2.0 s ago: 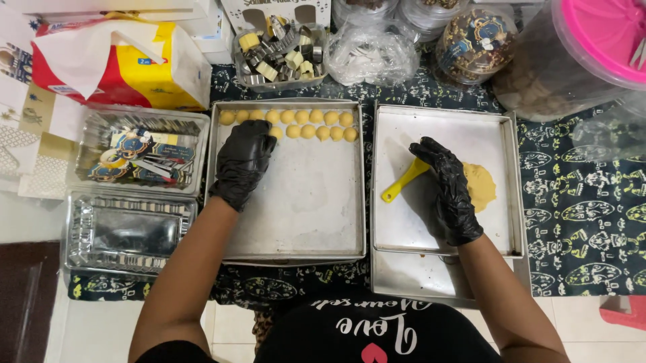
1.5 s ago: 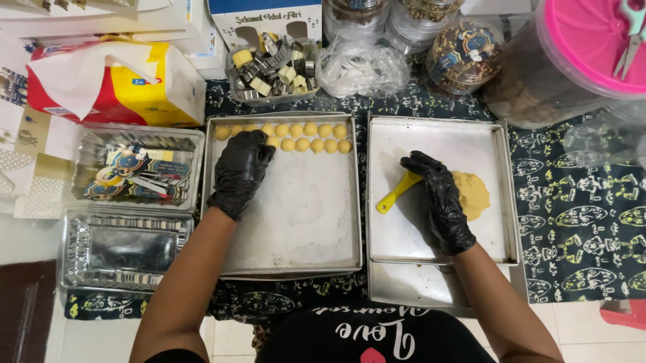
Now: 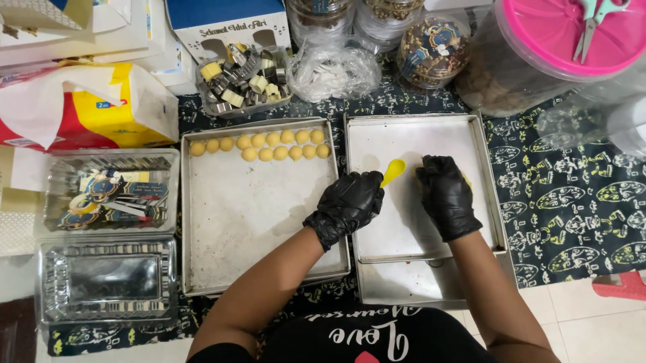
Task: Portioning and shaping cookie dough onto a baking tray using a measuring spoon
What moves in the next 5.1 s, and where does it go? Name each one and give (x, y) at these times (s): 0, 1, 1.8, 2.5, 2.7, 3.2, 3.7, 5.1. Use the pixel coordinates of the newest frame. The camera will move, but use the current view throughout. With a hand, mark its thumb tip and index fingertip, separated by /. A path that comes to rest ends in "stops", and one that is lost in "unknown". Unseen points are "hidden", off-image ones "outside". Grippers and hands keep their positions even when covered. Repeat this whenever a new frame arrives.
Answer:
small dough ball: hidden hidden hidden hidden (421, 169) (408, 168) (393, 172) (404, 175)
right hand: (423, 172)/(425, 160) (405, 180)/(402, 173) (414, 192)/(406, 178) (409, 200)/(399, 192) (415, 181)/(414, 163) (406, 174)/(418, 160) (398, 176)/(416, 154) (437, 185)/(433, 168)

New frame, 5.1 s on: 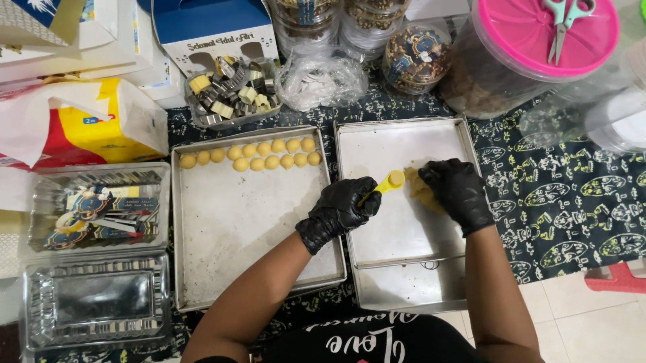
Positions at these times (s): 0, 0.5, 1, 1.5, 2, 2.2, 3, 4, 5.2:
right hand: (430, 188)/(424, 171) (415, 180)/(420, 173) (408, 176)/(409, 159) (405, 163)/(407, 161) (392, 175)/(389, 168) (389, 177)/(386, 169) (390, 174)/(382, 170) (383, 185)/(385, 173) (375, 197)/(382, 176)

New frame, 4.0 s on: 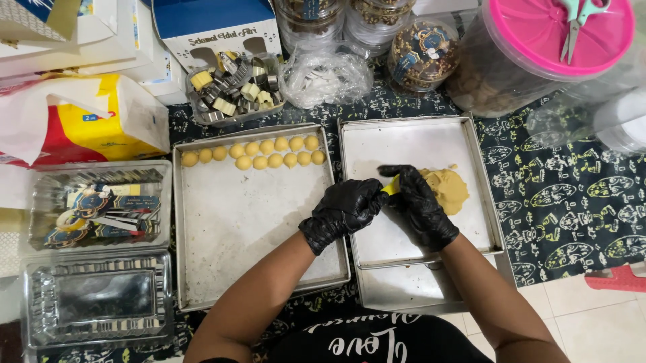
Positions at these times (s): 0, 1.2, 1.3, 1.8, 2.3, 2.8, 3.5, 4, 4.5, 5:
yellow measuring spoon: (391, 187) (391, 187) (391, 187) (391, 190) (391, 190) (392, 188) (391, 184) (386, 169) (378, 164) (382, 166)
small dough ball: hidden (402, 183) (403, 182) hidden hidden hidden (398, 180) (393, 162) (384, 157) hidden
left hand: (380, 201)/(380, 188) (379, 206)/(375, 200) (380, 205)/(375, 200) (380, 202)/(377, 199) (379, 208)/(374, 201) (382, 198)/(376, 198) (374, 204)/(373, 200) (382, 183)/(377, 182) (377, 178)/(373, 176) (381, 185)/(375, 176)
right hand: (388, 184)/(390, 172) (380, 197)/(387, 175) (382, 196)/(389, 174) (389, 194)/(394, 173) (395, 191)/(398, 173) (396, 200)/(404, 177) (411, 202)/(412, 181) (432, 216)/(427, 195) (440, 218)/(429, 198) (440, 216)/(424, 198)

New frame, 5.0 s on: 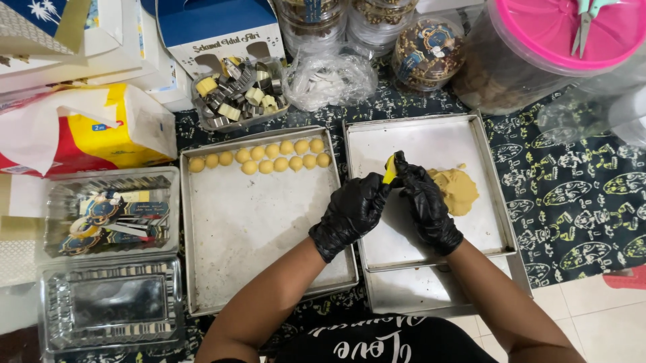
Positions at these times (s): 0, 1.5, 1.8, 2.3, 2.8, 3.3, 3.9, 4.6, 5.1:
yellow measuring spoon: (390, 171) (400, 202) (390, 212) (390, 212) (390, 212) (390, 212) (390, 212) (415, 204) (389, 184)
small dough ball: hidden (409, 165) (390, 173) (374, 164) hidden hidden hidden (234, 177) (234, 177)
left hand: (389, 190)/(382, 181) (388, 197)/(382, 181) (396, 188)/(387, 153) (379, 168)/(375, 150) (238, 182)/(223, 164) (236, 176)/(217, 166) (245, 176)/(221, 165) (399, 205)/(394, 179) (389, 209)/(382, 184)
right hand: (449, 219)/(433, 201) (460, 195)/(427, 186) (452, 177)/(409, 169) (460, 170)/(406, 166) (439, 166)/(396, 174) (424, 164)/(406, 177) (423, 171)/(411, 173) (454, 179)/(446, 170) (420, 201)/(414, 173)

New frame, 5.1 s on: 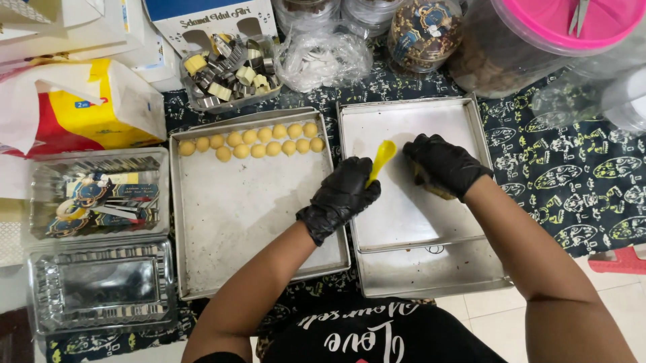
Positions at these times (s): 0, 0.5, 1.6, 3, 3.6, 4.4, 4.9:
small piece of dough: hidden hidden hidden hidden hidden (418, 146) (390, 159)
right hand: (412, 180)/(406, 152) (421, 168)/(421, 156) (409, 170)/(410, 165) (400, 181)/(405, 169) (401, 186)/(400, 170) (419, 150)/(427, 123) (385, 155)/(392, 142)

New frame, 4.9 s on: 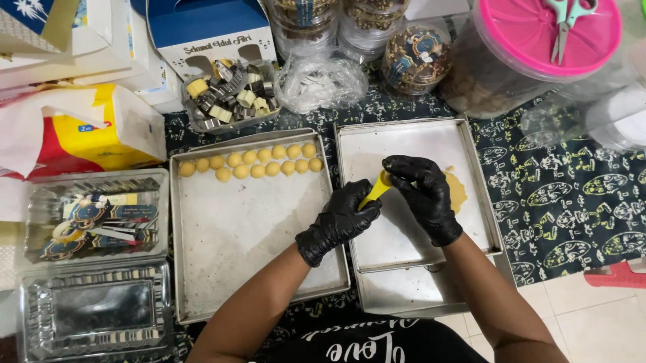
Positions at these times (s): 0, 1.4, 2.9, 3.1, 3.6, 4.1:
yellow measuring spoon: (376, 190) (381, 193) (272, 166) (201, 196) (161, 222) (147, 239)
small piece of dough: (387, 178) hidden (277, 150) (202, 180) (158, 207) (141, 228)
left hand: (377, 204)/(373, 189) (380, 216)/(373, 204) (269, 182)/(262, 171) (215, 210)/(193, 200) (179, 232)/(143, 230) (159, 251)/(173, 247)
right hand: (382, 175)/(388, 162) (386, 192)/(391, 184) (373, 188)/(373, 183) (338, 205)/(343, 203) (321, 219)/(337, 214) (332, 198)/(340, 188)

